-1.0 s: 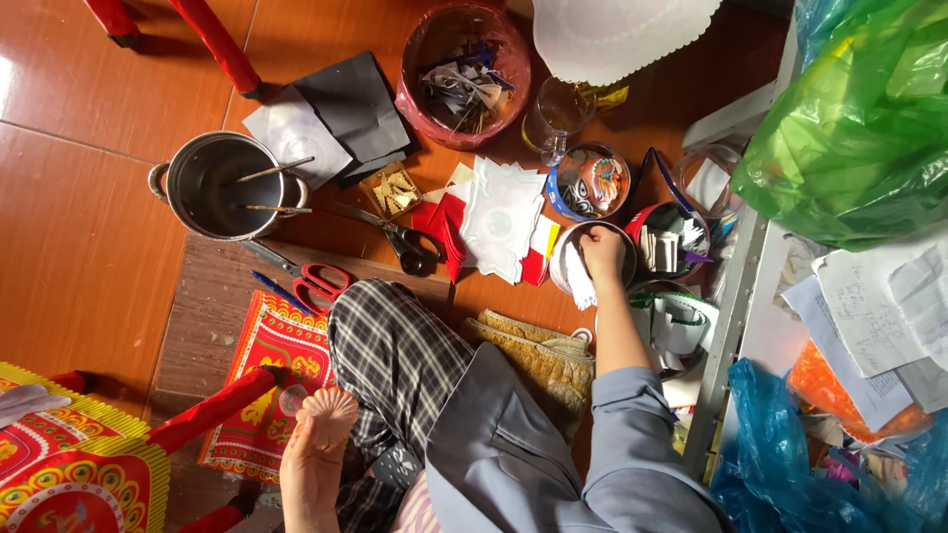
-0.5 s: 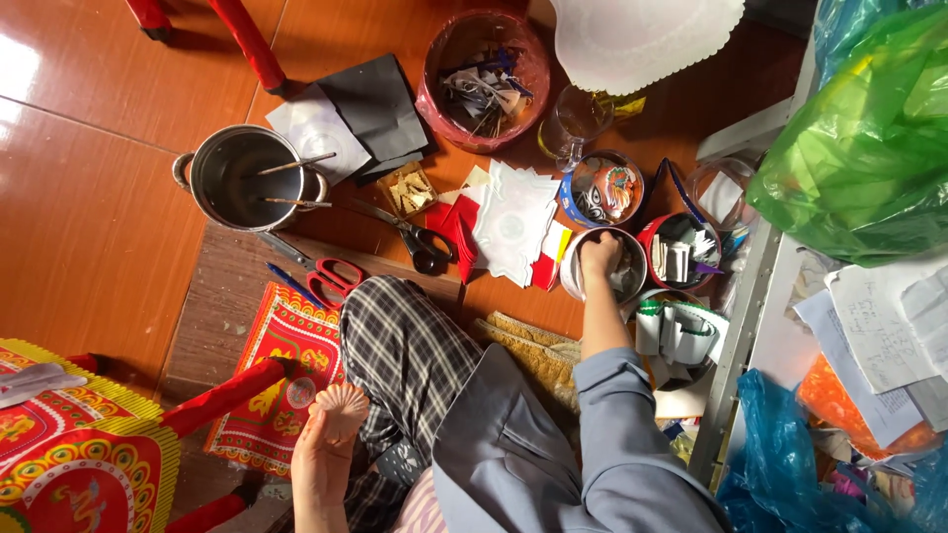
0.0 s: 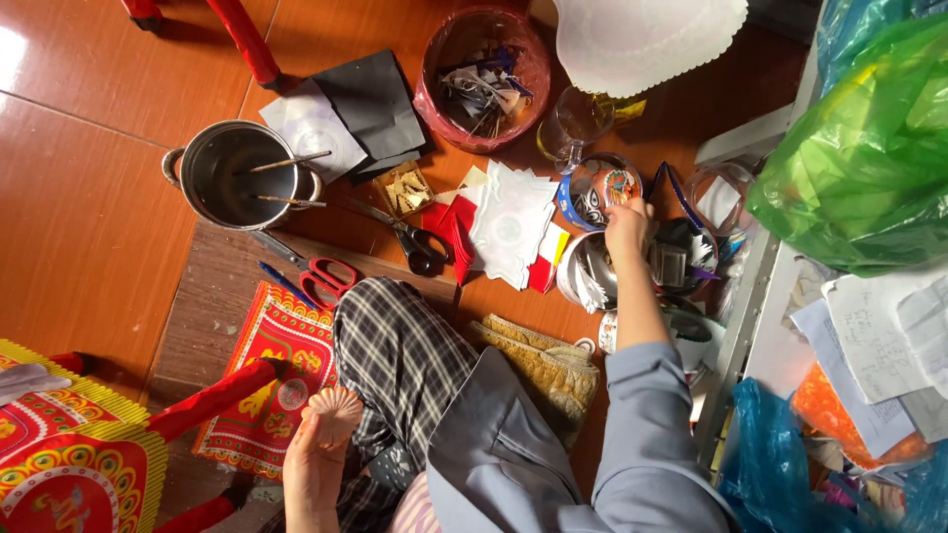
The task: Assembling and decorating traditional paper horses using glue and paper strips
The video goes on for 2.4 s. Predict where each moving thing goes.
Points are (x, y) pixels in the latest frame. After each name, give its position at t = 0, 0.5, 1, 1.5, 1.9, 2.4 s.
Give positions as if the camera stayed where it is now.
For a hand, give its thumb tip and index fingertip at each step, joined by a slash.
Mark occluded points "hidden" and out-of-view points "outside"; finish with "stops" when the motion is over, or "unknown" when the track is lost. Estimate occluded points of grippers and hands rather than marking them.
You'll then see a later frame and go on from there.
pleated pink paper fan: (335, 410) (342, 403) (335, 403) (326, 419) (312, 454) (317, 452)
left hand: (316, 415)/(330, 396) (324, 405)/(334, 389) (316, 408)/(323, 394) (308, 422)/(314, 431) (291, 459)/(301, 468) (292, 461)/(310, 439)
right hand: (610, 215)/(603, 215) (604, 195)/(598, 183) (620, 193)/(614, 187) (624, 191)/(623, 183) (573, 249)/(581, 251) (618, 293)/(617, 271)

